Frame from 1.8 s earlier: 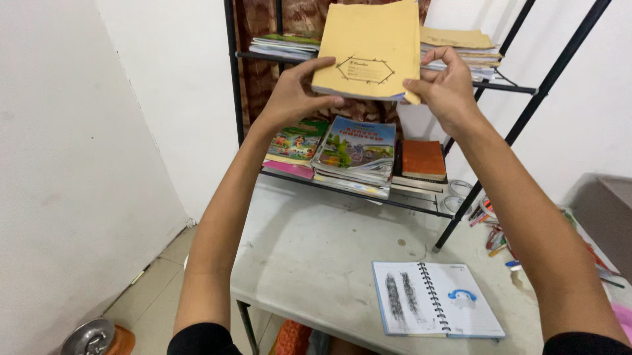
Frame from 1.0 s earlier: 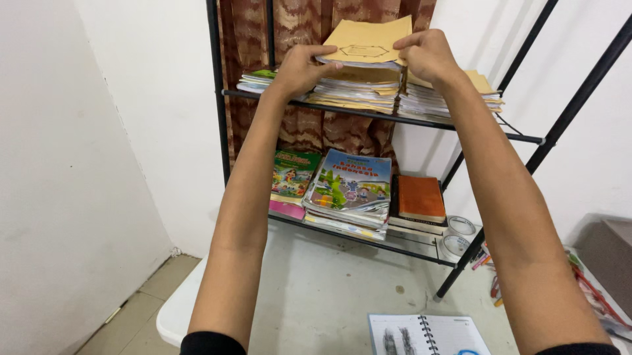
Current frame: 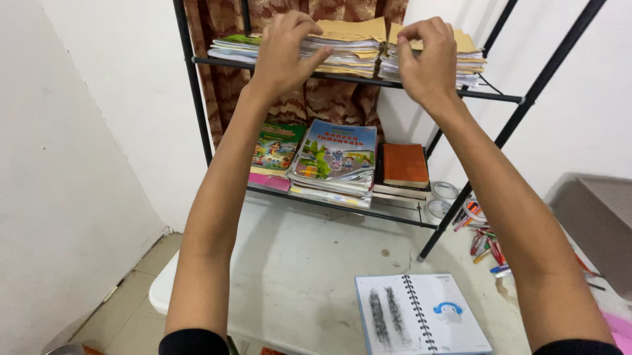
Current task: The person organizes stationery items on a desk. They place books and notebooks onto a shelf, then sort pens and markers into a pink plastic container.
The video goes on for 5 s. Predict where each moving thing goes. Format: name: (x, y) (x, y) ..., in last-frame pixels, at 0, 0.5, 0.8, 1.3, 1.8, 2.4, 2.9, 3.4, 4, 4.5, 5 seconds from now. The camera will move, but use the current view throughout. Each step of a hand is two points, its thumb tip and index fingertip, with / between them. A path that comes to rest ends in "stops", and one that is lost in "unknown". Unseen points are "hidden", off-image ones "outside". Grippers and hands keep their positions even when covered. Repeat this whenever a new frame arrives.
blue spiral notebook: (420, 314) (420, 314) (420, 314) (415, 313) (412, 310) (420, 303) (424, 314) (415, 320) (418, 294) (432, 252) (404, 171)
left hand: (330, 51)/(318, 35) (361, 225)/(359, 213) (374, 273)/(369, 255) (375, 311)/(365, 271) (370, 290)/(375, 269) (422, 276)/(420, 266) (429, 297)/(419, 269) (398, 309)/(374, 282) (403, 277)/(393, 255) (409, 262)/(399, 240) (395, 191)/(388, 169)
right hand: (404, 43)/(403, 45) (442, 231)/(442, 228) (457, 276)/(459, 270) (440, 307)/(464, 289) (437, 307)/(455, 293) (446, 289)/(447, 294) (449, 290)/(449, 292) (432, 298)/(436, 296) (446, 307)/(439, 296) (460, 267)/(451, 255) (423, 190)/(435, 170)

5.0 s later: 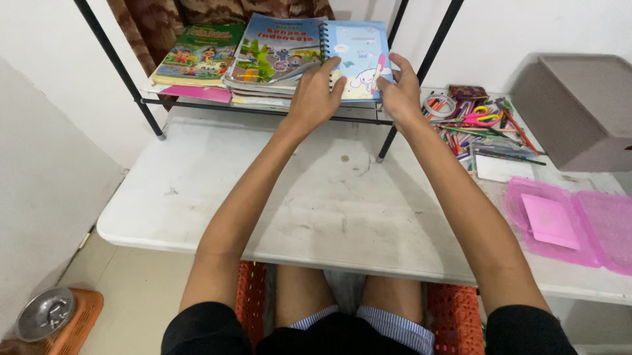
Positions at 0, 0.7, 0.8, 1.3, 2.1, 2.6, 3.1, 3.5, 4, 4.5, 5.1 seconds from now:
blue spiral notebook: (357, 61) (363, 44) (361, 46) (358, 52) (361, 59) stops
pink plastic case: (578, 226) (578, 226) (578, 226) (578, 226) (578, 226) (578, 226) (578, 226) (587, 226) (582, 226) (547, 211) (372, 201)
left hand: (347, 84)/(337, 58) (357, 81)/(347, 60) (354, 80)/(344, 64) (349, 83)/(341, 70) (347, 99)/(352, 79) (407, 167)/(406, 163) (494, 193)/(491, 190) (541, 188)/(522, 178) (527, 181)/(522, 176) (478, 163)/(478, 158) (309, 165)/(312, 161)
right hand: (379, 81)/(391, 56) (388, 51)/(393, 38) (387, 51)/(392, 40) (381, 64)/(386, 54) (377, 122)/(375, 106) (488, 191)/(487, 183) outside outside outside (631, 216)/outside (440, 195)/(445, 186)

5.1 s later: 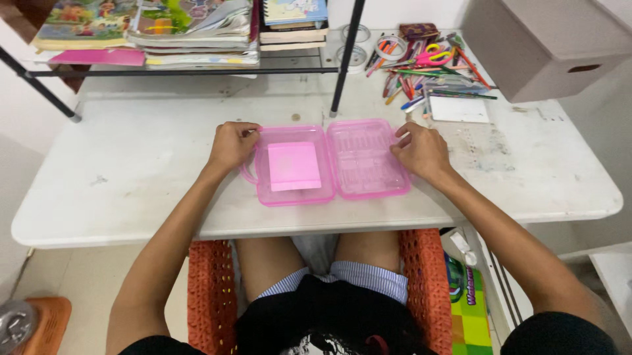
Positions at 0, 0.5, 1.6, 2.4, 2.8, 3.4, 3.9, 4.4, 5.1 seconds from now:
pink plastic case: (330, 163) (310, 158) stops
clear plastic case: (466, 126) (466, 126) (466, 126) (464, 132) (463, 134) (498, 149) (505, 152) stops
dark green pencil: (464, 95) (464, 95) (464, 95) (438, 64) (423, 74) (399, 70) (390, 74) stops
left hand: (257, 133)/(261, 127) (238, 131)/(244, 126) (431, 104)/(428, 101) (422, 74)/(420, 68) (405, 82)/(403, 76) (391, 81)/(386, 77) (414, 84)/(412, 76) (407, 93)/(407, 87) (413, 93)/(407, 87)
right hand: (396, 147)/(401, 136) (370, 147)/(374, 140) (509, 111)/(513, 109) (501, 116)/(501, 118) (500, 117)/(500, 117) (538, 133)/(538, 132) (467, 106)/(463, 97) (449, 101)/(439, 90) (458, 81)/(449, 74)

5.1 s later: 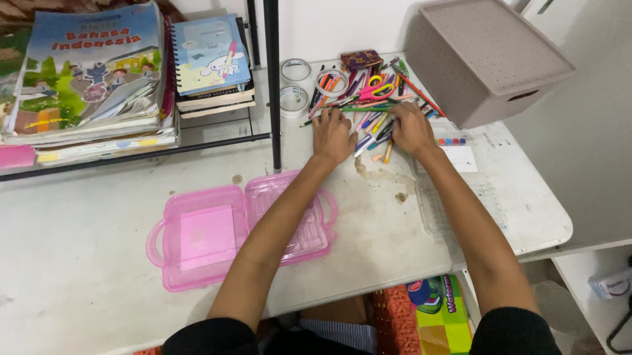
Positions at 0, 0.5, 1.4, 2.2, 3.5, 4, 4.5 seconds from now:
pink plastic case: (245, 230) (245, 230) (244, 234) (288, 224) stops
pink crayon: (380, 122) (370, 121) (312, 192) (306, 192) (307, 201) hidden hidden
left hand: (355, 136)/(348, 129) (351, 133)/(348, 127) (239, 242)/(248, 203) (289, 229)/(286, 186) (290, 229)/(298, 199) (322, 163)/(320, 163) (346, 152)/(346, 151)
right hand: (399, 121)/(389, 114) (376, 124)/(370, 114) (320, 201)/(314, 192) (306, 202)/(311, 194) (321, 210)/(315, 202) (381, 164)/(376, 159) (382, 172)/(370, 161)

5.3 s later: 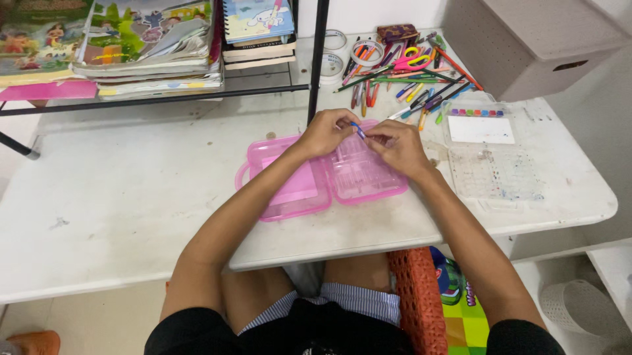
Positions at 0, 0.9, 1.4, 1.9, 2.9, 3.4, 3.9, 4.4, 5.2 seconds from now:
blue crayon: (358, 131) (337, 147) stops
white crayon: (399, 113) (399, 113) (399, 113) (399, 113) (399, 112) (371, 126) (341, 136) (340, 146) (341, 147)
left hand: (356, 132)/(358, 125) (323, 160)/(329, 152) (326, 161)/(335, 149) (326, 164)/(337, 150) (388, 118)/(386, 115) (367, 126)/(368, 119) (334, 137)/(337, 119) (324, 145)/(334, 139) (323, 152)/(338, 143)
right hand: (369, 142)/(368, 131) (340, 152)/(342, 146) (345, 158)/(341, 153) (358, 157)/(352, 151) (418, 129)/(411, 127) (408, 120)/(406, 113) (349, 150)/(349, 141) (343, 152)/(346, 148) (344, 156)/(344, 151)

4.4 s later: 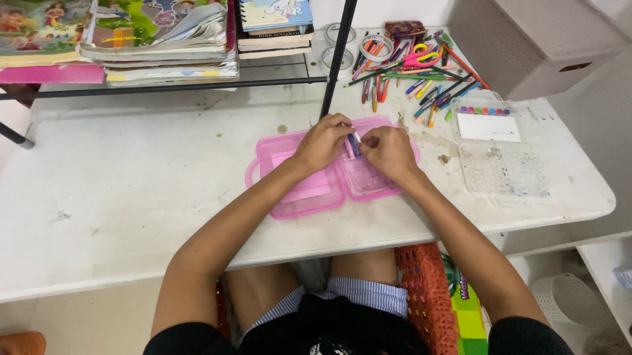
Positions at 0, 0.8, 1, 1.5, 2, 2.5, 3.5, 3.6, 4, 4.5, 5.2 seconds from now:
peach crayon: hidden hidden hidden hidden hidden hidden hidden hidden hidden (419, 89) (345, 130)
left hand: (342, 138)/(353, 132) (341, 145)/(357, 136) (341, 146)/(356, 138) (347, 147)/(355, 142) (344, 153)/(354, 148) (344, 153)/(354, 149) (399, 109)/(397, 107) (409, 97)/(407, 94) (414, 90)/(414, 86) (407, 95)/(415, 79) (343, 133)/(343, 124)
right hand: (361, 145)/(364, 141) (362, 149)/(362, 144) (363, 149)/(363, 145) (364, 153)/(367, 150) (367, 154)/(364, 145) (365, 153)/(363, 146) (436, 114)/(432, 110) (432, 114)/(432, 111) (426, 116)/(432, 110) (429, 114)/(435, 99) (386, 133)/(387, 126)

